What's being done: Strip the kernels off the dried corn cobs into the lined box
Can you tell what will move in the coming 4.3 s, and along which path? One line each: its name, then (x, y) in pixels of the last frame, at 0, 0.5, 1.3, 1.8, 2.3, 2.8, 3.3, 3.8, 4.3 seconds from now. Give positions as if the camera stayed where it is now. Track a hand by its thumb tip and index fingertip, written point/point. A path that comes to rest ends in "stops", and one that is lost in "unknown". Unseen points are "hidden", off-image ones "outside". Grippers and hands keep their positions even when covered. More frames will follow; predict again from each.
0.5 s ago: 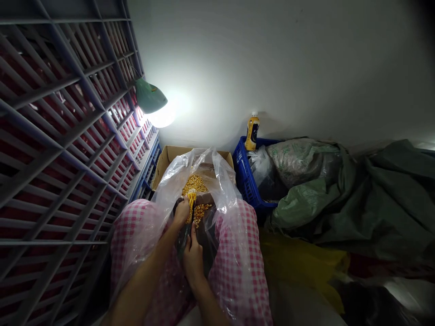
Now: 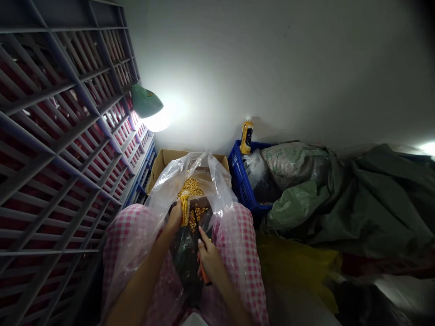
dried corn cob: (184, 209) (187, 206) (185, 206) (183, 207) (180, 207) (179, 206) (162, 181) (151, 178) (174, 182)
orange-handled screwdriver: (201, 246) (197, 218) (185, 231) (183, 233) (182, 232) (182, 231) (161, 206) (144, 201) (172, 206)
left hand: (179, 198)/(189, 204) (185, 196)/(195, 200) (183, 195)/(192, 203) (182, 196)/(191, 203) (178, 195)/(188, 203) (178, 196)/(187, 202) (163, 170)/(170, 180) (154, 167)/(158, 175) (174, 169)/(180, 177)
right hand: (199, 241)/(198, 229) (189, 239)/(201, 212) outside outside (201, 265)/(201, 238) (211, 300)/(209, 308) (264, 204)/(259, 203) (274, 228)/(268, 236) (242, 310)/(227, 283)

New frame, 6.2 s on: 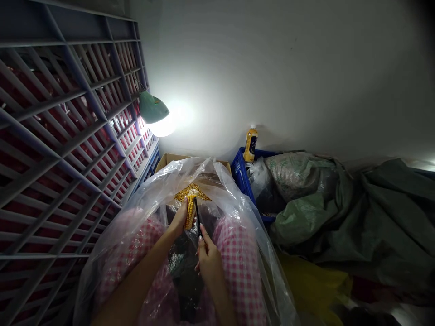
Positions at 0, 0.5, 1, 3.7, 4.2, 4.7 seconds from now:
orange-handled screwdriver: (200, 230) (201, 238) (204, 242) (202, 237) (206, 240) (206, 256)
right hand: (200, 237)/(200, 226) (201, 225)/(197, 217) (201, 243)/(203, 237) (200, 237)/(201, 224) (205, 243)/(204, 228) (206, 263)/(203, 244)

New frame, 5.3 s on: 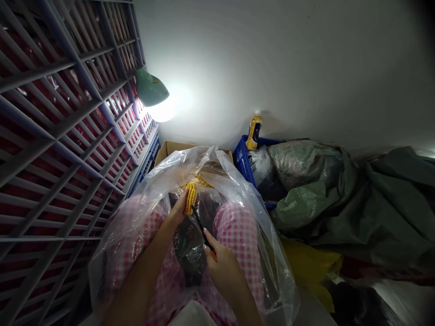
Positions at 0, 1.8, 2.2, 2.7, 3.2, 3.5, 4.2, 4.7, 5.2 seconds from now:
orange-handled screwdriver: (205, 238) (214, 236) (208, 236) (210, 235) (207, 234) (202, 238) (206, 235) (225, 218) (212, 229)
right hand: (208, 247)/(204, 229) (216, 240)/(210, 226) (208, 242)/(204, 227) (212, 240)/(206, 225) (208, 241)/(204, 227) (205, 245)/(201, 229) (208, 242)/(203, 228) (217, 217)/(216, 218) (210, 229)/(207, 226)

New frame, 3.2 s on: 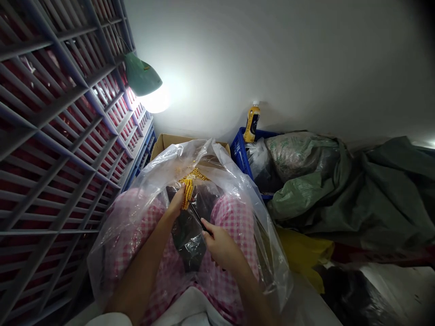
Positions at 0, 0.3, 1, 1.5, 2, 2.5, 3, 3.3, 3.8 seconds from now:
dried corn cob: (188, 193) (187, 194) (188, 194) (189, 190) (187, 190) (192, 192) (194, 192) (195, 191) (196, 189)
orange-handled screwdriver: (203, 225) (199, 229) (202, 227) (221, 210) (208, 221) (208, 189) (189, 187) stops
left hand: (185, 184)/(193, 191) (184, 183)/(192, 189) (185, 185)/(193, 191) (185, 182)/(195, 184) (183, 179)/(197, 185) (186, 181)/(199, 188) (188, 182)/(202, 186) (191, 183)/(200, 188) (194, 185)/(199, 194)
right hand: (205, 232)/(200, 219) (202, 236)/(198, 220) (204, 232)/(199, 220) (213, 208)/(212, 210) (206, 220)/(204, 217) (195, 190)/(203, 193) (204, 191)/(198, 189) (199, 187)/(198, 188) (200, 186)/(195, 192)

